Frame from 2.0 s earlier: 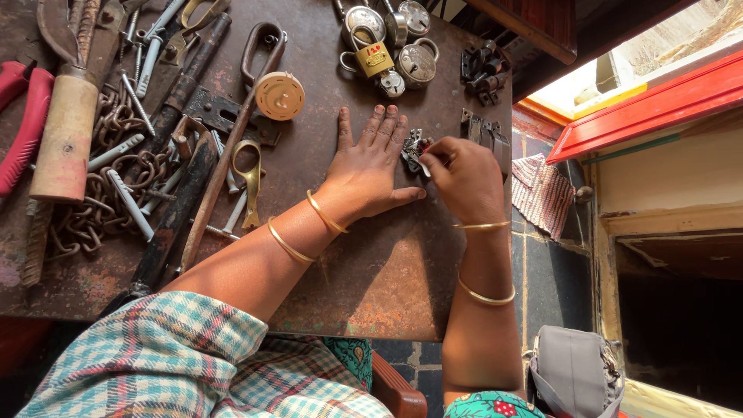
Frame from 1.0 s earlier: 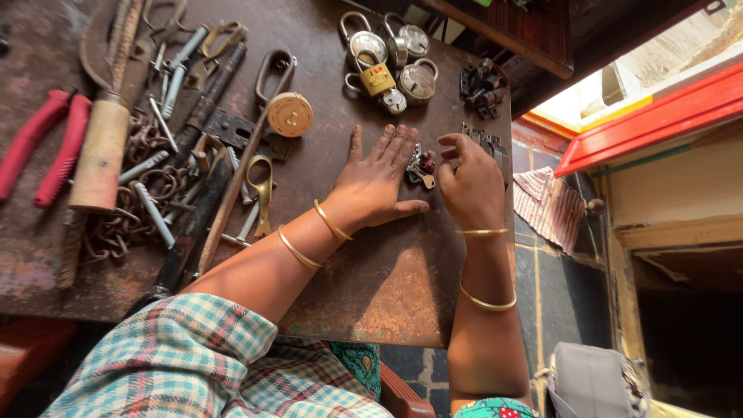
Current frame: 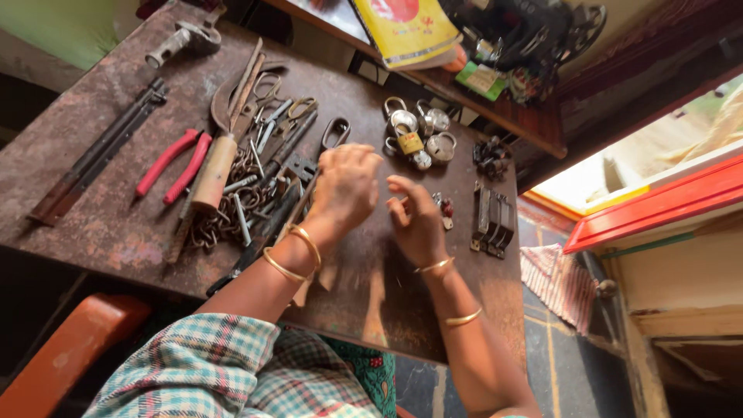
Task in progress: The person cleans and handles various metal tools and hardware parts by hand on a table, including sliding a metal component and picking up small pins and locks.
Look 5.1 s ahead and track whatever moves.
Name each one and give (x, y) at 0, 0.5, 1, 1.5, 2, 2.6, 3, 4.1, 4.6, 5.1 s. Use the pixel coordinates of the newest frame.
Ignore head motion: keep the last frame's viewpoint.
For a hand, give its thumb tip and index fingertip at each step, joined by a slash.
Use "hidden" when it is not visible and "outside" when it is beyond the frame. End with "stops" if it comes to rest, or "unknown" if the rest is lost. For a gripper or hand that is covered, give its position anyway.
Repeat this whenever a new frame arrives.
left hand: (373, 185)/(375, 159) (372, 198)/(370, 165) (373, 202)/(365, 180) (376, 206)/(376, 163) (385, 221)/(392, 184) (393, 209)/(391, 203) (399, 205)/(396, 199) (411, 245)/(407, 199) (410, 250)/(405, 206) (266, 200)/(253, 157)
right hand: (393, 201)/(392, 180) (379, 172)/(378, 163) (367, 149)/(356, 124) (387, 180)/(391, 177) (406, 214)/(402, 195) (402, 206)/(402, 196) (405, 205)/(405, 193) (453, 205)/(457, 204) (441, 195)/(447, 186) (364, 200)/(365, 183)

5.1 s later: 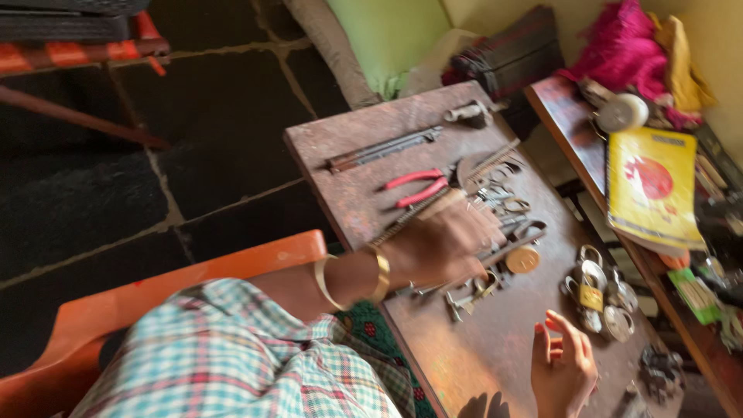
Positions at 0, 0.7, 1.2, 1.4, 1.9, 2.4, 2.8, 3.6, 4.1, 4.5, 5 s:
left hand: (483, 274)/(495, 237) (387, 183)/(384, 153) (391, 193)/(394, 173) (398, 214)/(402, 195) (399, 219)/(405, 198) (398, 216)/(405, 201) (398, 215)/(408, 199) (401, 211)/(411, 198) (401, 202)/(411, 189) (397, 193)/(408, 183) (399, 203)/(409, 191)
right hand: (539, 326)/(551, 314) (425, 208)/(433, 186) (425, 209)/(424, 200) (424, 206)/(423, 201) (422, 206)/(426, 207) (420, 203)/(424, 203) (411, 207)/(425, 216) (413, 201)/(424, 214) (411, 199)/(416, 207) (460, 205)/(463, 202) (505, 249)/(510, 250)

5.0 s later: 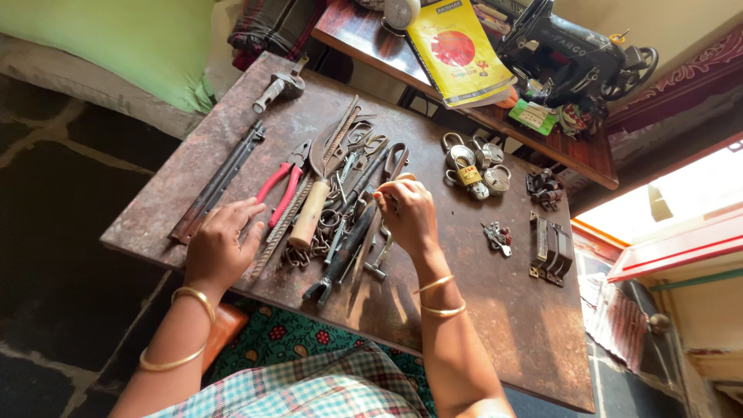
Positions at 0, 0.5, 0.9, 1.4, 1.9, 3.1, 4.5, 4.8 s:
sickle with wooden handle: (322, 179) (322, 179) (322, 179) (328, 174) (347, 173) (349, 174) (379, 181) (376, 177)
red-handled pliers: (287, 179) (287, 179) (287, 177) (303, 179) (323, 181) (318, 184) stops
long rusty iron tongs: (373, 229) (373, 229) (373, 229) (372, 225) (379, 227) (380, 242) stops
rusty ribbed steel rod: (303, 195) (303, 195) (303, 195) (318, 193) (339, 188) (347, 197) stops
left hand: (260, 223)/(261, 206) (285, 210)/(262, 181) (289, 205)/(275, 167) (309, 199)/(298, 166) (334, 202)/(320, 165) (356, 217)/(319, 185) (363, 229)/(367, 179) (354, 225)/(348, 181)
right hand: (376, 193)/(380, 191) (371, 202)/(373, 197) (390, 191)/(413, 172) (389, 187)/(410, 167) (396, 184)/(410, 168) (385, 186)/(401, 170) (379, 187)/(397, 166) (377, 188)/(394, 168)

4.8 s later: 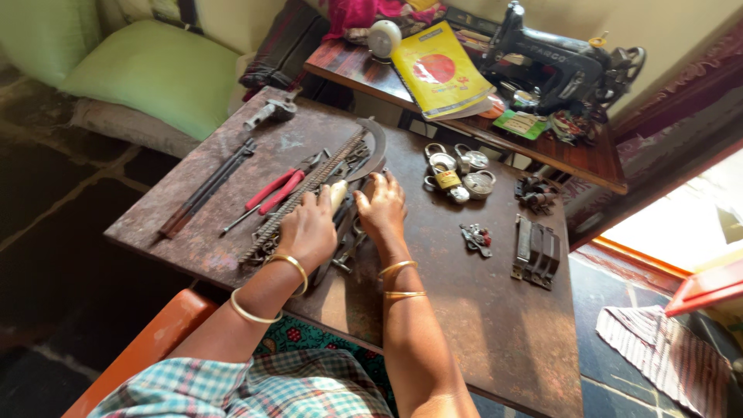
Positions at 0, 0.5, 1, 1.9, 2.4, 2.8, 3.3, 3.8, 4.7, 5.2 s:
sickle with wooden handle: (346, 180) (270, 149) (169, 162) (203, 188) (199, 194) (188, 185) (161, 180) (189, 191) (207, 189) (204, 188)
left hand: (328, 224)/(322, 185) (260, 195)/(246, 165) (170, 198)/(167, 196) (183, 214)/(171, 204) (181, 222)/(168, 212) (170, 213)/(153, 203) (121, 201)/(133, 213) (164, 218)/(153, 218) (193, 220)/(178, 206) (187, 209)/(165, 194)
right hand: (356, 194)/(373, 177) (359, 205)/(379, 177) (363, 207)/(378, 180) (361, 211)/(374, 189) (360, 212)/(372, 190) (361, 212)/(372, 191) stops

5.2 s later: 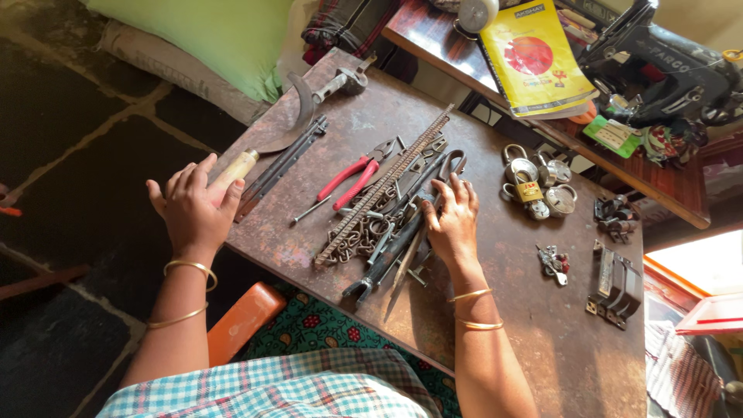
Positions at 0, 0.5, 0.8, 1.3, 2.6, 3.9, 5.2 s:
long thin metal pin: (311, 209) (311, 209) (311, 209) (311, 209) (311, 209) (293, 192) (336, 201)
long rusty iron tongs: (418, 236) (418, 236) (418, 236) (418, 236) (418, 236) (419, 210) (407, 194)
left hand: (240, 179)/(215, 157) (317, 225)/(316, 203) (328, 219)/(322, 187) (316, 200)/(312, 180) (344, 236)/(325, 223) (291, 189)/(300, 192) (325, 203)/(316, 207)
right hand: (424, 203)/(435, 183) (421, 201)/(433, 180) (418, 199)/(436, 174) (467, 184)/(471, 174) (425, 211)/(431, 210) (384, 232)/(429, 205) (403, 204)/(425, 181)

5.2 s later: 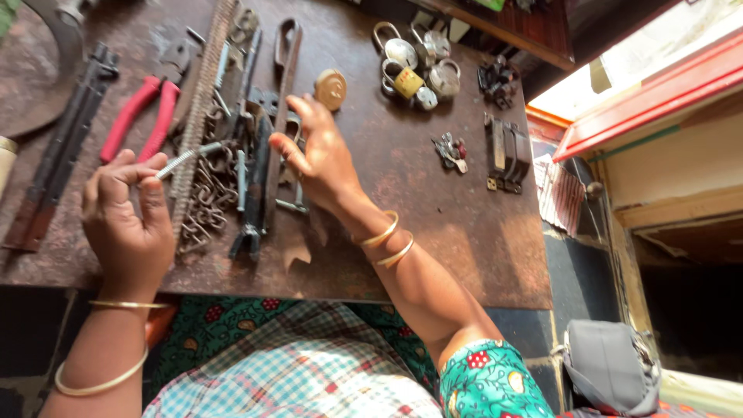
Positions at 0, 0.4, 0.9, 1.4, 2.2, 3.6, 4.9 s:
round brass knob: (331, 89) (331, 93) (304, 81) (303, 80) (314, 83) (427, 73) (418, 80)
long thin metal pin: (176, 163) (174, 170) (179, 176) (161, 173) (207, 197) (214, 196) (209, 203)
brass padlock: (407, 82) (407, 82) (407, 82) (407, 82) (407, 82) (401, 88) (389, 111)
left hand: (158, 172)/(150, 181) (163, 182)/(157, 186) (164, 187)/(158, 185) (179, 195)/(171, 191) (198, 199)/(187, 185) (201, 198)/(192, 184) (190, 202)/(183, 190)
right hand: (276, 139)/(294, 99) (309, 121)/(354, 77) (297, 100)/(328, 54) (306, 106)/(324, 55) (297, 97)/(316, 56) (406, 73)/(443, 49) (435, 85)/(436, 72)

